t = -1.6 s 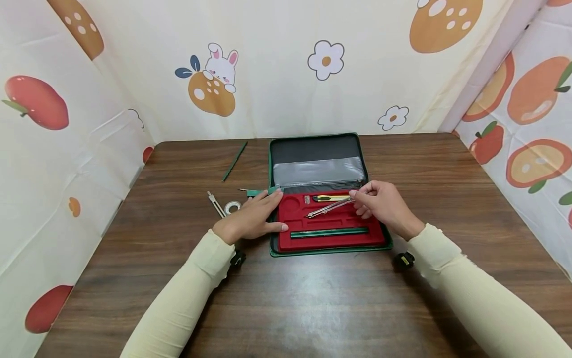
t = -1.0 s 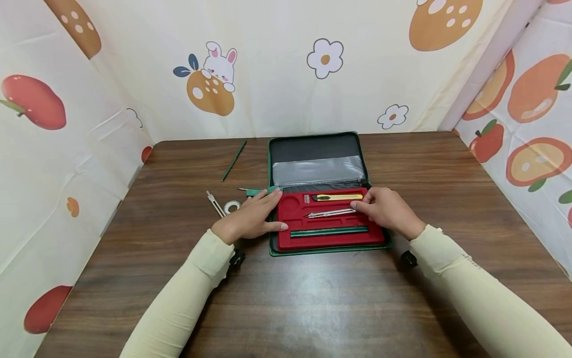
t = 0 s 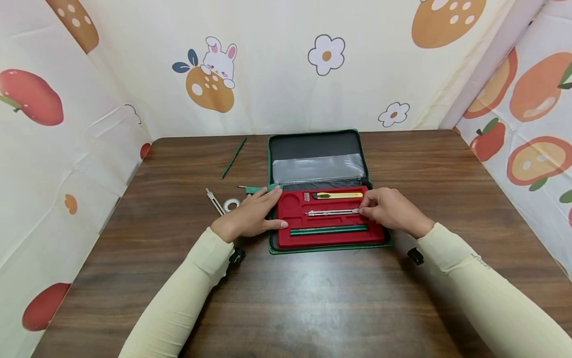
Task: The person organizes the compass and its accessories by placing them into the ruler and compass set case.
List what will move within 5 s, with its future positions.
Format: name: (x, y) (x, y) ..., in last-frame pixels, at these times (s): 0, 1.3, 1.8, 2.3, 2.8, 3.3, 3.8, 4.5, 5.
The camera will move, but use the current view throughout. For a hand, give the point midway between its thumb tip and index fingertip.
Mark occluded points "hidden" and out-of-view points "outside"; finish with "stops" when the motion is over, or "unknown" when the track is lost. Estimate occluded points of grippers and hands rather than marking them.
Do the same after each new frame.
white eraser with blue sleeve: hidden hidden hidden (438, 235) (436, 233) (407, 220) (364, 212) (314, 213) (291, 220)
right hand: (362, 214) (386, 216) (421, 224) (440, 234) (442, 237) (411, 226) (368, 218) (315, 218) (291, 226)

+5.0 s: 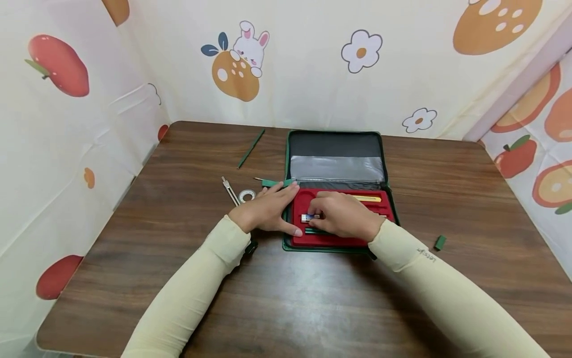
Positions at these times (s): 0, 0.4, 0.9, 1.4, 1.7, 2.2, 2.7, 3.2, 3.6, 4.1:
small green lead box: (440, 242) (440, 242) (440, 242) (440, 242) (440, 242) (440, 242) (439, 243) (416, 215) (378, 209) (352, 219)
right hand: (309, 224) (308, 224) (328, 222) (391, 221) (419, 224) (442, 235) (439, 238) (417, 218) (379, 215) (354, 222)

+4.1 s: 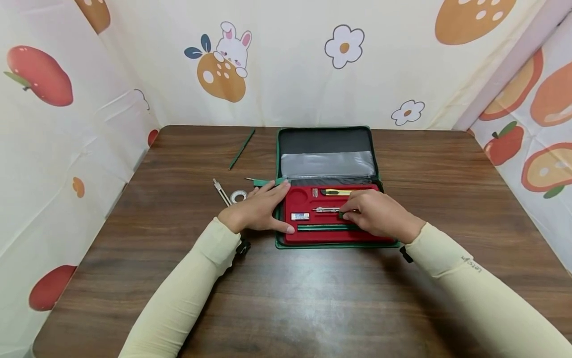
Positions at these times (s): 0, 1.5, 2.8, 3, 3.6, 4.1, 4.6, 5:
small tape roll: (239, 197) (239, 197) (239, 197) (239, 197) (239, 198) (241, 197) (267, 191) (293, 192)
right hand: (343, 218) (347, 212) (379, 216) stops

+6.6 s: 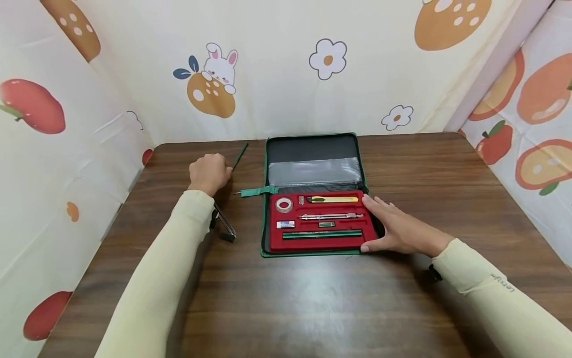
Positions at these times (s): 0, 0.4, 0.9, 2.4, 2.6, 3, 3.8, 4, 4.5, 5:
green pencil: (237, 162) (237, 162) (240, 165) (312, 215) (320, 219) (327, 232) (326, 236) stops
silver divider compass: (224, 221) (224, 221) (224, 221) (224, 221) (224, 221) (224, 221) (224, 221) (224, 221) (224, 221) (244, 215)
left hand: (225, 173) (225, 175) (220, 182) (284, 220) (289, 224) (304, 233) (304, 234) (299, 235) (244, 216) (224, 211)

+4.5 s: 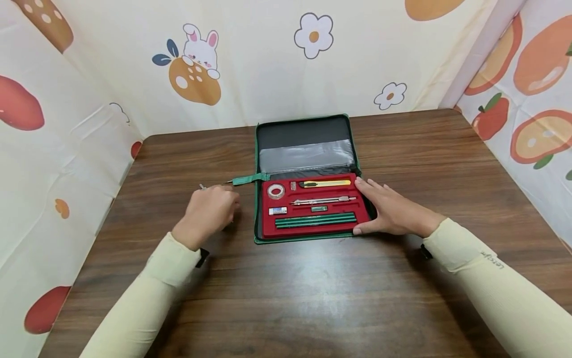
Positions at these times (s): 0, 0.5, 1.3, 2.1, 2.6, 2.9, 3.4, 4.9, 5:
silver divider compass: (202, 187) (220, 206) (220, 202) (273, 192) (302, 197) (313, 192) (307, 188) (321, 192) (321, 192)
left hand: (234, 206) (213, 202) (209, 206) (265, 196) (302, 195) (310, 191) (312, 193) (302, 193) (302, 191)

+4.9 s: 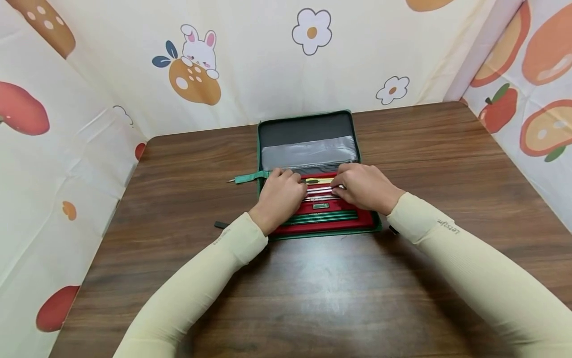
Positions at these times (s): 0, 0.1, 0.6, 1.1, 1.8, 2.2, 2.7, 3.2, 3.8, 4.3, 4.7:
small black box: (221, 225) (221, 225) (221, 225) (221, 225) hidden hidden (220, 224) (230, 218) (286, 204) (301, 203) (306, 207)
left hand: (303, 191) (303, 190) (301, 192) (298, 197) (283, 201) (233, 214) (223, 227) (231, 222) (287, 207) (301, 207) (309, 211)
right hand: (333, 191) (333, 191) (335, 190) (350, 190) (349, 193) (350, 191) (350, 192) (353, 194) (358, 196) stops

